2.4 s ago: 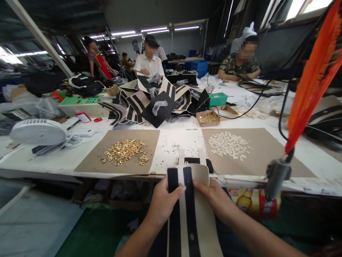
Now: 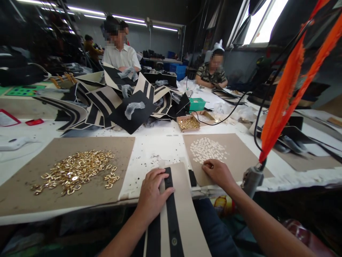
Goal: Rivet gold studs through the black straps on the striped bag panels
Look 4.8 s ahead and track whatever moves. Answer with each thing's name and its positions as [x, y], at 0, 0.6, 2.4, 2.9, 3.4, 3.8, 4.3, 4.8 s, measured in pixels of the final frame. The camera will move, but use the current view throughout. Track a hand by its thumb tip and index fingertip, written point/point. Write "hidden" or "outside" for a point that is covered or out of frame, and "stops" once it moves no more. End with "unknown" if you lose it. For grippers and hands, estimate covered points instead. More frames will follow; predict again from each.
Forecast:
black and beige striped bag panel: [174, 218] [172, 228] [173, 231] [173, 229] [172, 229] [171, 229] [171, 228] [171, 226]
grey electric driver with orange strap: [251, 183] [251, 183] [251, 183] [253, 176] [184, 152] [182, 152] [174, 157] [173, 158]
small metal washer: [203, 166] [201, 167] [167, 182] hidden hidden hidden hidden hidden
left hand: [170, 187]/[169, 176] [172, 193]/[168, 179] [172, 192]/[169, 179] stops

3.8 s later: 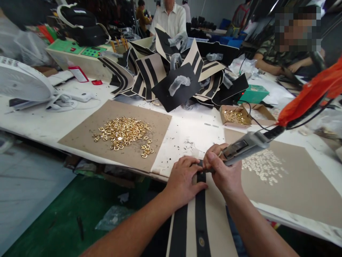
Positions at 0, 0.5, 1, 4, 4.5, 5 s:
black and beige striped bag panel: [177, 87] [177, 87] [177, 87] [170, 84] [182, 119] [135, 224]
grey electric driver with orange strap: [242, 149] [225, 150] [222, 151] hidden hidden hidden
left hand: [207, 188]/[206, 170] [209, 185]/[204, 167] [207, 185]/[203, 163] unknown
right hand: [207, 153]/[213, 161] [197, 160]/[204, 163] [196, 159]/[202, 163] [168, 80]/[181, 73] [206, 75]/[203, 77] [125, 242]/[129, 213]

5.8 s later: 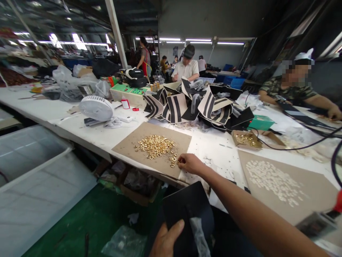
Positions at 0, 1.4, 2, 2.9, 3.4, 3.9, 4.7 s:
black and beige striped bag panel: [190, 225] [201, 231] [200, 229] [214, 226] [250, 250] outside [235, 231]
gold ring stud: [178, 162] [220, 180] stops
left hand: [181, 220]/[181, 213] [200, 220]/[196, 212] [199, 220]/[194, 210] [207, 213]/[201, 203] [249, 238]/[226, 198] [234, 219]/[218, 200] [228, 195]/[224, 191]
right hand: [181, 166]/[179, 164] [226, 183]/[222, 184] [225, 183]/[222, 183] [236, 214]/[228, 196] [245, 219]/[230, 205] [252, 228]/[235, 218] [232, 195]/[229, 195]

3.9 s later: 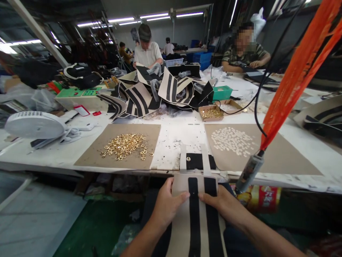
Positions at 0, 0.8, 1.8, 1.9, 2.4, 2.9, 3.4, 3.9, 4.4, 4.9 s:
black and beige striped bag panel: [197, 221] [192, 199] [192, 181] [192, 180] [192, 179] [193, 189] [192, 181] [192, 183] [192, 194] [191, 193]
left hand: [190, 190]/[181, 178] [187, 172]/[186, 168] [185, 155]/[187, 153] [184, 155]/[186, 153] [184, 155]/[186, 151] [189, 161]/[189, 153] [189, 160]/[188, 153] [189, 161]/[188, 153] [191, 166]/[188, 156] [191, 166]/[188, 156]
right hand: [199, 193]/[192, 189] [191, 170]/[192, 170] [192, 157]/[194, 157] [192, 157]/[194, 157] [192, 157]/[194, 157] [191, 156]/[193, 155] [267, 156]/[263, 156] [244, 154]/[243, 156] [244, 157]/[250, 161] [229, 162]/[229, 160]

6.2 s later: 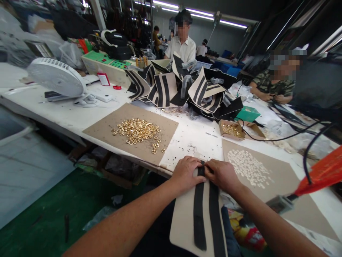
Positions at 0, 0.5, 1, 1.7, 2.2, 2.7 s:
grey electric driver with orange strap: [273, 208] [273, 208] [273, 208] [273, 208] [265, 204] [247, 149]
right hand: [207, 167]/[207, 170] [204, 169]/[204, 173] [204, 166]/[206, 172] [212, 167]/[210, 167] [252, 202]/[253, 202] [227, 147]/[229, 154]

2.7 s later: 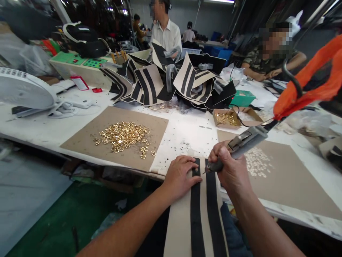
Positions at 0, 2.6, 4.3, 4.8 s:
grey electric driver with orange strap: [240, 146] outside hidden hidden
right hand: [217, 147]/[221, 153] outside/[330, 251] unknown

